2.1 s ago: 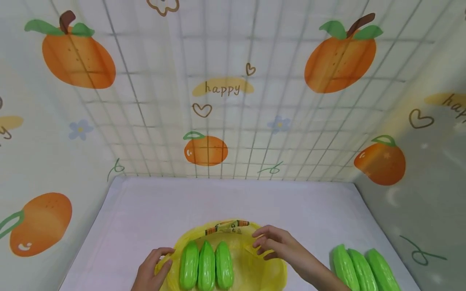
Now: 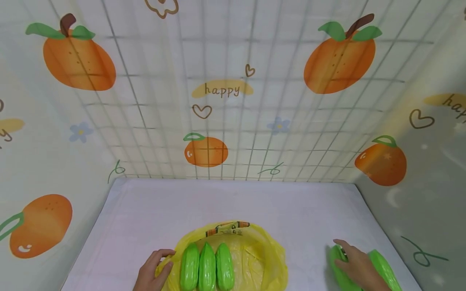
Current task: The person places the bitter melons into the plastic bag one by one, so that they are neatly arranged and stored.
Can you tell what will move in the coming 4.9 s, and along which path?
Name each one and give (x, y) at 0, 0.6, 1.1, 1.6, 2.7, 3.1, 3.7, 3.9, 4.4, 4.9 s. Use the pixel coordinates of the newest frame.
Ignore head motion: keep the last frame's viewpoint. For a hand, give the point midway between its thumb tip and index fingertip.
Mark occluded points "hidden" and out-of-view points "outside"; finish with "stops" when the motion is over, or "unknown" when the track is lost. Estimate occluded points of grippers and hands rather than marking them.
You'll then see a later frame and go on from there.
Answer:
green bitter melon: (341, 270) (335, 270) (333, 269) (331, 268) (312, 254) (301, 250) (279, 247) (269, 249) (251, 260) (244, 262)
right hand: (344, 247) (342, 242) (339, 244) (338, 243) (321, 227) (311, 224) (289, 221) (279, 224) (260, 233) (255, 237)

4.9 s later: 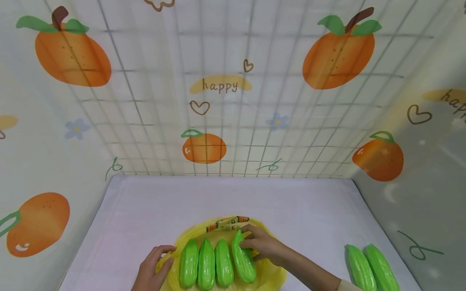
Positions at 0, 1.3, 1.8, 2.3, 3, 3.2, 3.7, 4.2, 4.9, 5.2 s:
right hand: (254, 233) (250, 237) (249, 233) (257, 235) (320, 230) (341, 230) (372, 239) (363, 243) (362, 251) (361, 250)

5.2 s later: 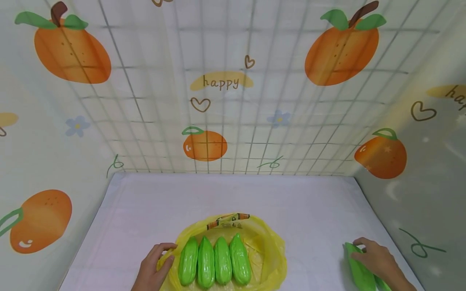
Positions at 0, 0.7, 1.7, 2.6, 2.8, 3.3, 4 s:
green bitter melon: (360, 268) (345, 262) (320, 248) (287, 243) (280, 245) (263, 251) (254, 257)
right hand: (362, 248) (347, 239) (325, 224) (295, 219) (287, 220) (269, 227) (264, 234)

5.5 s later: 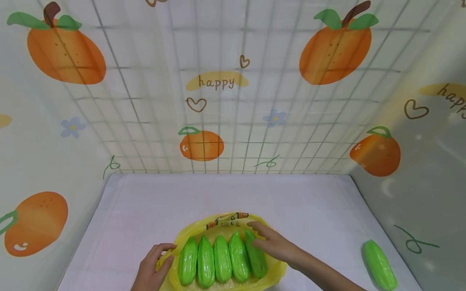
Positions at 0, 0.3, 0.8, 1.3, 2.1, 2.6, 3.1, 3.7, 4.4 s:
green bitter melon: (379, 264) (379, 264) (379, 264) (379, 264) (380, 266) hidden hidden (337, 247) (302, 242)
right hand: (263, 229) (269, 227) (300, 217) (344, 219) (390, 240) unknown

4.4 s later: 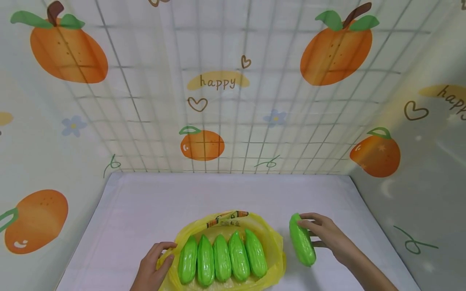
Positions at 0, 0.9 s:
green bitter melon: (302, 241) (261, 250)
right hand: (310, 216) (272, 224)

